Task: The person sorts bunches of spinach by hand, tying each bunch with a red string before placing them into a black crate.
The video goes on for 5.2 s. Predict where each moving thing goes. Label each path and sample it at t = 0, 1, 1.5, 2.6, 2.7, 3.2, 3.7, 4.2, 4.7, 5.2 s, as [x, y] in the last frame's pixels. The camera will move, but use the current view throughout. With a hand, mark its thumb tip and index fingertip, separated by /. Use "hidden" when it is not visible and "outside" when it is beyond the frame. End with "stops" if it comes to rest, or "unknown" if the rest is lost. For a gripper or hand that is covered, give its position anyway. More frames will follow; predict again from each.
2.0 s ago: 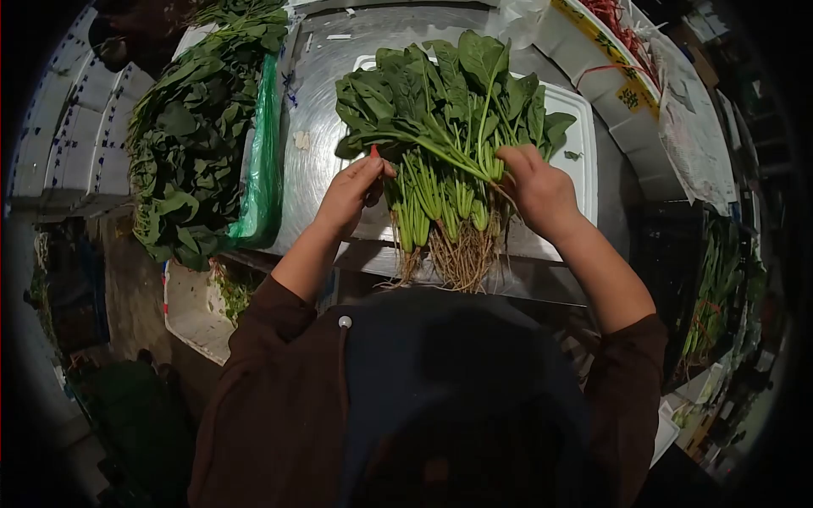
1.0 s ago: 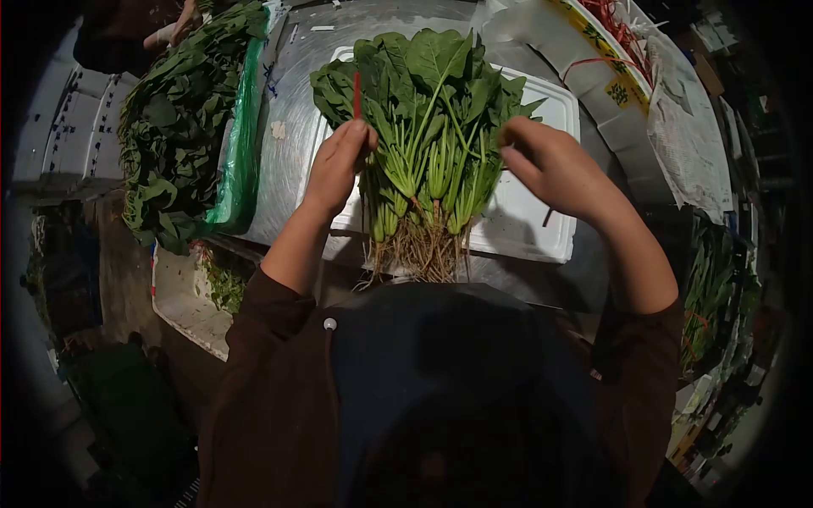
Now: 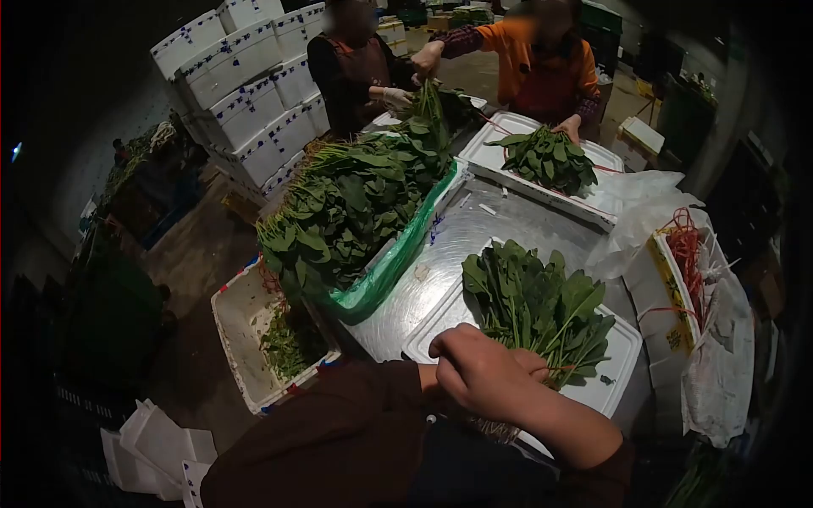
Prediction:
bunch of spinach with roots: [527, 324] [536, 340] [535, 342] [529, 329] [526, 322] [525, 321] [524, 319] [530, 333] [533, 327] [541, 329]
red string: [561, 370] [520, 351] [531, 358] [527, 359] [521, 364] [527, 354] [508, 371] [512, 359] [506, 352] [553, 347]
left hand: [533, 382]/[535, 372] [535, 357]/[534, 367] [524, 354]/[535, 349] [523, 357]/[537, 353] [523, 358]/[539, 352] [526, 354]/[536, 348] [522, 358]/[526, 354] [492, 358]/[480, 358] [503, 324]/[492, 336] [534, 373]/[532, 366]
right hand: [442, 365]/[440, 351] [544, 375]/[552, 374] [507, 396]/[514, 400] [539, 393]/[539, 384] [532, 394]/[527, 382] [526, 397]/[524, 390] [545, 354]/[546, 339] [562, 381]/[569, 381] [522, 363]/[525, 355] [539, 359]/[536, 351]

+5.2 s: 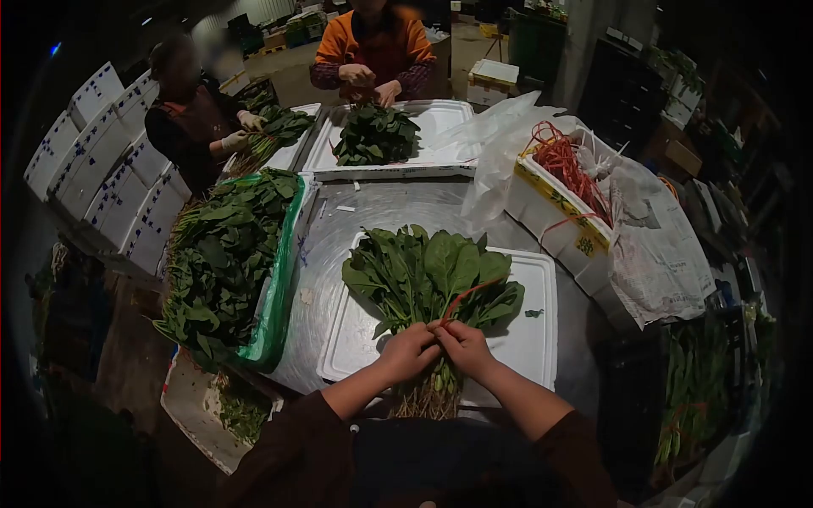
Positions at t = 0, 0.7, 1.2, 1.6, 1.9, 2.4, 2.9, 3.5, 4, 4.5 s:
bunch of spinach with roots: [429, 302] [446, 303] [444, 307] [449, 303] [446, 298] [432, 298] [421, 306] [439, 312] [451, 326] [527, 383]
red string: [447, 315] [420, 308] [437, 339] [411, 351] [411, 351] [409, 355] [431, 338] [408, 330] [422, 337] [458, 421]
left hand: [440, 347]/[436, 341] [437, 351]/[428, 344] [420, 338]/[421, 340] [426, 344]/[433, 335] [427, 339]/[429, 333] [419, 339]/[424, 333] [409, 341]/[407, 340] [396, 334]/[378, 334] [418, 347]/[414, 344] [455, 444]/[477, 418]
right hand: [438, 332]/[432, 326] [425, 316]/[416, 319] [450, 367]/[445, 358] [443, 331]/[433, 314] [437, 336]/[425, 327] [436, 333]/[432, 324] [446, 334]/[451, 327] [453, 350]/[459, 338] [473, 354]/[456, 341] [515, 464]/[523, 408]

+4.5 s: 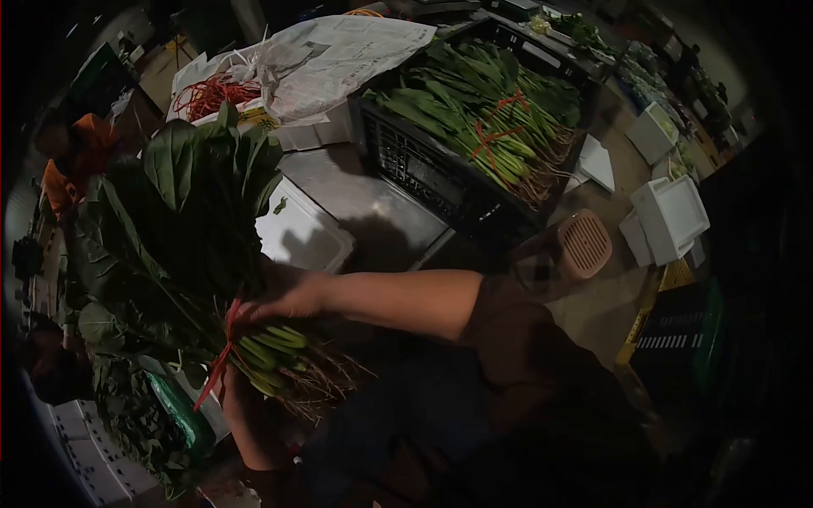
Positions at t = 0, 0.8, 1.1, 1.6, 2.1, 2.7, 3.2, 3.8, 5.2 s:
bunch of spinach with roots: [197, 267] [566, 29] [534, 54] [524, 68] [534, 61] [524, 82] [528, 85] [522, 73] hidden
red string: [230, 337] [576, 22] [537, 57] [529, 81] [538, 80] [521, 103] [521, 103] [521, 103] hidden
left hand: [219, 354]/[233, 321] [582, 32]/[578, 19] [554, 59]/[554, 68] [550, 71]/[538, 85] [562, 68]/[540, 76] [500, 64]/[477, 53] [519, 56]/[517, 35] [511, 64]/[499, 50] [332, 453]/[328, 447]
right hand: [245, 328]/[224, 283] [601, 12]/[577, 6] [552, 46]/[539, 59] [534, 65]/[533, 86] [540, 62]/[539, 62] [502, 68]/[506, 55] [503, 71]/[506, 57] [524, 94]/[516, 66] [232, 169]/[224, 139]

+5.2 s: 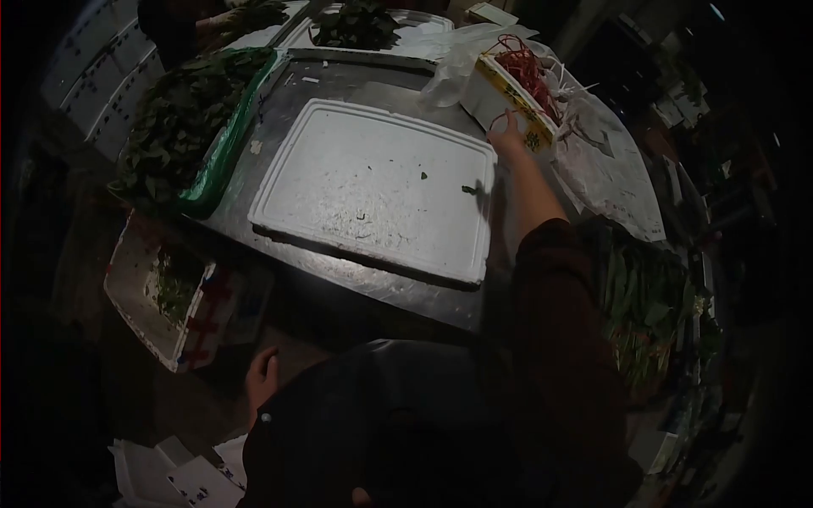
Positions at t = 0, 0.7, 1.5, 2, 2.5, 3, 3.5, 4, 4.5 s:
red string: [500, 118] [413, 173] [381, 210] [382, 216] [353, 195] stops
bunch of spinach with roots: hidden hidden hidden hidden hidden hidden [153, 128] [172, 111] [164, 120]
left hand: [275, 358]/[276, 349] [329, 193]/[325, 174] [259, 164]/[255, 166] [262, 173]/[256, 174] [237, 174]/[236, 166] [124, 199]/[123, 196] [112, 173]/[112, 175] [148, 111]/[135, 131] [138, 116]/[134, 136]
right hand: [489, 133]/[508, 110] [360, 198]/[341, 154] [516, 216]/[521, 213] [501, 227]/[503, 237] [526, 184]/[525, 189] [213, 90]/[220, 80] [141, 101]/[144, 75] [154, 102]/[176, 78] [138, 112]/[162, 94]

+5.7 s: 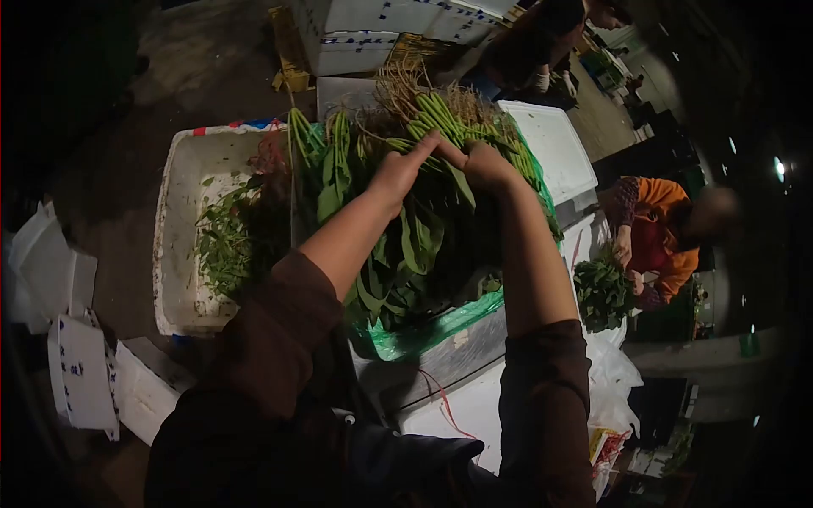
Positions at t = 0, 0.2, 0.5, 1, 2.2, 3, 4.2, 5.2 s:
bunch of spinach with roots: [438, 178] [417, 183] [413, 184] [410, 189] [424, 218] [482, 243] [580, 462] [478, 443]
left hand: [430, 131]/[395, 157] [411, 143]/[415, 138] [379, 146]/[401, 144] [368, 135]/[400, 134] [423, 182]/[429, 164] [484, 202]/[495, 177] [558, 492]/[596, 469] [481, 439]/[465, 419]
right hand: [433, 142]/[465, 150] [411, 184]/[448, 152] [414, 133]/[468, 93] [412, 128]/[451, 132] [430, 234]/[476, 156] [500, 294]/[579, 188] [572, 495]/[614, 489] [479, 493]/[506, 483]

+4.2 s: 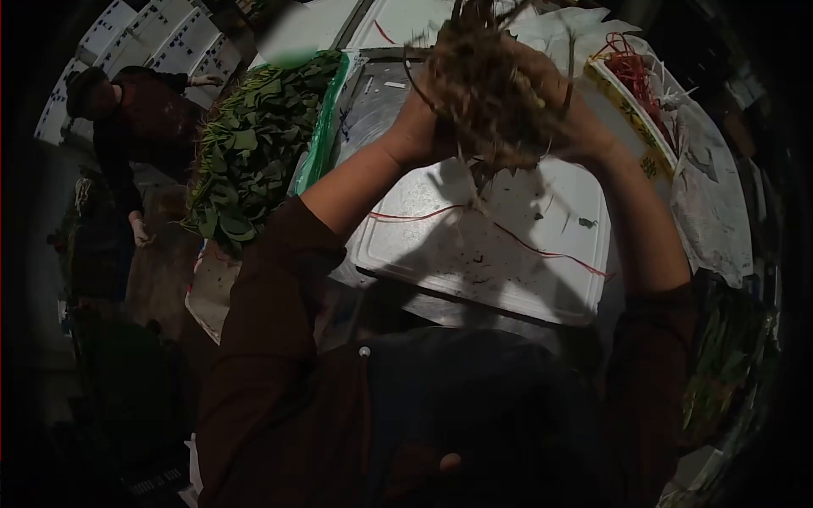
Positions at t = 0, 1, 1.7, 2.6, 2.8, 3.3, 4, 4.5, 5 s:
bunch of spinach with roots: [489, 95] [454, 210] [466, 206] [435, 208] [430, 208] [419, 201] [418, 188] [418, 189] [278, 217]
small sprig of spinach: hidden hidden hidden hidden [179, 240] [200, 225] [176, 230] [183, 239] [206, 229]
left hand: [490, 144]/[488, 71] [401, 204]/[395, 208] [445, 213]/[429, 182] [368, 209]/[370, 200] [199, 197]/[200, 197] [177, 220]/[184, 237] [161, 216]/[161, 222] [160, 210]/[164, 216] [198, 193]/[193, 206]
right hand: [496, 122]/[494, 39] [523, 250]/[522, 210] [503, 232]/[524, 203] [417, 208]/[415, 197] [417, 207]/[414, 197] [417, 207]/[418, 196] [411, 205]/[415, 196] [411, 206]/[413, 196] [254, 177]/[232, 164]

